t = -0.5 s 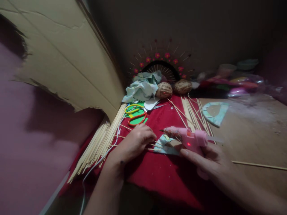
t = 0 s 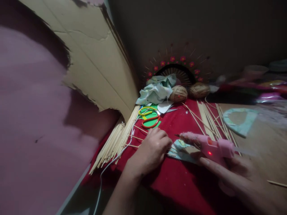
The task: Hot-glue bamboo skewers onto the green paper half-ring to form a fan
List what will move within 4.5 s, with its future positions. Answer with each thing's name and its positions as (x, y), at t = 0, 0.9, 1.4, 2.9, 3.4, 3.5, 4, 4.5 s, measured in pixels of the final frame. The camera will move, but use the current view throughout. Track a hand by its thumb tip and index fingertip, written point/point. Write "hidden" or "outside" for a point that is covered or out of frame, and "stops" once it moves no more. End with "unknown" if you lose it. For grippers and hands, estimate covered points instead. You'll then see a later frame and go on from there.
pink hot glue gun: (213, 148) (213, 147) (214, 146) (216, 148) (221, 148) stops
left hand: (170, 146)/(172, 148) (173, 148)/(175, 148) (174, 149)/(177, 149) (178, 164)/(181, 161) (167, 154)/(175, 145) (168, 152)/(174, 142) (171, 152)/(176, 142) (174, 155)/(180, 144)
right hand: (200, 158)/(189, 140) (201, 156)/(190, 136) (202, 156)/(190, 135) (202, 156)/(191, 140) (208, 156)/(196, 137) stops

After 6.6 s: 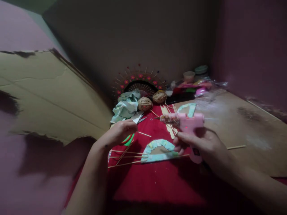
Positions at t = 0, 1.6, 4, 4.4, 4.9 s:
pink hot glue gun: (187, 124) (164, 153) (168, 154) (165, 154) (167, 153)
bamboo skewer: (138, 132) (133, 148) (135, 149) stops
left hand: (136, 129)/(135, 135) (132, 148)/(129, 151) (133, 148)/(130, 151) (134, 149)/(131, 151) (135, 148)/(133, 150)
right hand: (178, 132)/(175, 142) (158, 164)/(157, 163) (163, 167)/(157, 152) (160, 168)/(153, 153) unknown

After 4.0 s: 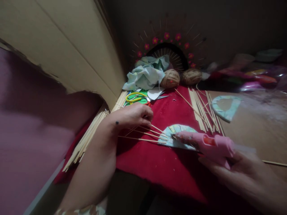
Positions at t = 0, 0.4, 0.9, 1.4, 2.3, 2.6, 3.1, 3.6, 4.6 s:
pink hot glue gun: (211, 146) (208, 146) (214, 145) (220, 145) (215, 145) (212, 145) stops
left hand: (151, 124)/(146, 125) (151, 124)/(147, 126) (154, 125)/(150, 126) (156, 127)/(152, 129) (156, 126)/(152, 130) (156, 126)/(152, 129) (157, 125)/(151, 130) (154, 122)/(149, 126) (156, 124)/(150, 129)

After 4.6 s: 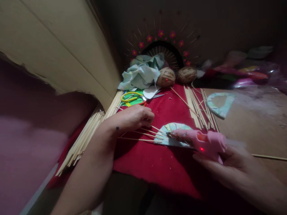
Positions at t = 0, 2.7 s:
left hand: (152, 124)/(146, 128) (156, 126)/(155, 132)
right hand: (194, 154)/(182, 135) (194, 155)/(183, 145)

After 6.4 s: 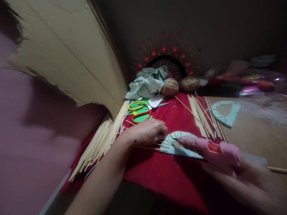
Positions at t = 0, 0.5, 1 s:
bamboo skewer: (189, 110) (189, 110) (187, 104)
left hand: (164, 136)/(161, 141) (163, 119)/(164, 121) (196, 111)/(193, 113)

